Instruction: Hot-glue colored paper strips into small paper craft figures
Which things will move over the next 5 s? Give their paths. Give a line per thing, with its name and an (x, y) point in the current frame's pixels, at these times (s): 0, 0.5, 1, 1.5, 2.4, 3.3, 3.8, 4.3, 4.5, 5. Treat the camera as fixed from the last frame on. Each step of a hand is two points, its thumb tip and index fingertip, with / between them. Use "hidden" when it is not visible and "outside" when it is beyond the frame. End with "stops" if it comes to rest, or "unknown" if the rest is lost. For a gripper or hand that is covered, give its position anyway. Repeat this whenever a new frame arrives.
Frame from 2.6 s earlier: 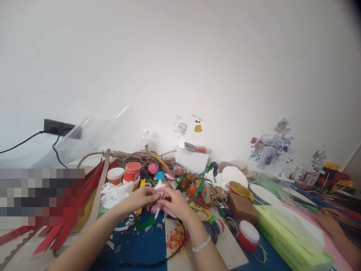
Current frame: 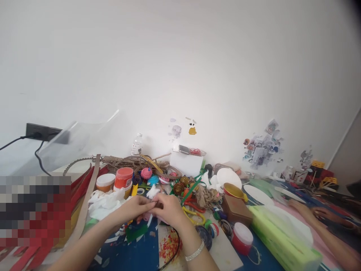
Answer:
right hand: (150, 210)/(150, 205) (150, 211)/(152, 203) (150, 213)/(150, 203) (151, 210)/(146, 200) (151, 212)/(148, 205) (150, 214)/(150, 204) (149, 215)/(151, 202) (148, 216)/(150, 200) (149, 214)/(147, 205) (145, 218)/(150, 209)

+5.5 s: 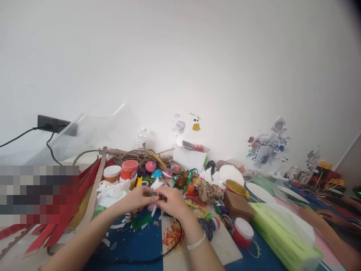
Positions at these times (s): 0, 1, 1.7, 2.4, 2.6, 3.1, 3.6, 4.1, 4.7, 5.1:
right hand: (155, 201)/(152, 194) (151, 206)/(148, 196) (156, 204)/(149, 197) (154, 204)/(157, 194) (156, 203)/(151, 192) (155, 204)/(151, 192) (154, 205)/(151, 193) (153, 204)/(155, 195) (154, 204)/(157, 195) (152, 207)/(154, 196)

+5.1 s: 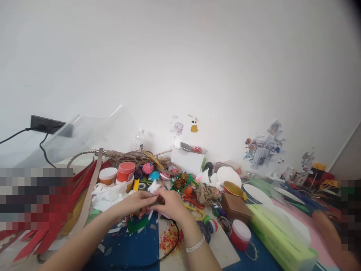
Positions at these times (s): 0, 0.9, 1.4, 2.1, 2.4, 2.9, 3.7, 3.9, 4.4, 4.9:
green paper strip coil: (156, 198) (152, 199) (154, 199) (153, 198) (150, 192) (150, 193) (154, 200) (153, 200) (152, 199) (151, 202)
left hand: (160, 198)/(151, 208) (157, 204)/(149, 210) (158, 203)/(150, 210) (157, 200)/(147, 209) (156, 194)/(145, 202) (156, 195)/(146, 203) (158, 202)/(150, 210) (158, 200)/(148, 209) (158, 203)/(148, 211) (157, 209)/(152, 212)
right hand: (149, 210)/(152, 198) (150, 208)/(152, 195) (146, 210)/(154, 198) (152, 206)/(154, 192) (166, 193)/(162, 189) (163, 196)/(159, 188) (147, 213)/(145, 196) (150, 210)/(147, 198) (151, 207)/(148, 198) (154, 209)/(149, 200)

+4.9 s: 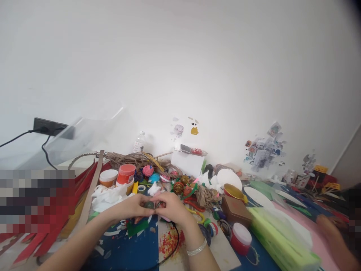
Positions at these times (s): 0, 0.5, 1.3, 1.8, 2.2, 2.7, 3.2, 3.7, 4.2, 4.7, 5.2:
left hand: (157, 211)/(152, 214) (158, 210)/(149, 216) (157, 209)/(146, 216) (157, 209)/(145, 216) (159, 205)/(146, 214) (160, 205)/(149, 213) (157, 206)/(146, 215) (156, 209)/(143, 219) (157, 207)/(146, 216) (157, 208)/(147, 215) (155, 211)/(144, 216)
right hand: (154, 211)/(149, 203) (150, 217)/(152, 203) (148, 218)/(150, 202) (148, 219)/(150, 202) (148, 218)/(153, 203) (147, 219)/(149, 202) (147, 220)/(148, 199) (146, 224)/(146, 206) (149, 218)/(148, 200) stops

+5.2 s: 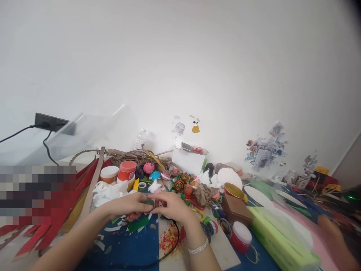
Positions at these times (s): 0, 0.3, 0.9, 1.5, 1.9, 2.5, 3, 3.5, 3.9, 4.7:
green paper strip coil: (149, 202) (151, 203) (151, 203) (150, 206) (151, 206) (151, 207) (148, 192) (148, 189) (149, 196) (150, 197)
left hand: (155, 208)/(144, 213) (157, 206)/(146, 212) (157, 207)/(145, 212) (157, 200)/(148, 212) (156, 202)/(148, 212) (157, 205)/(147, 215) (154, 194)/(144, 203) (155, 190)/(144, 199) (158, 198)/(146, 207) (157, 200)/(148, 206)
right hand: (149, 215)/(146, 200) (147, 215)/(151, 199) (149, 217)/(146, 201) (149, 216)/(148, 199) (149, 217)/(149, 199) (148, 216)/(147, 203) (163, 193)/(161, 184) (160, 198)/(166, 198) (182, 176)/(174, 172) (194, 172)/(188, 180)

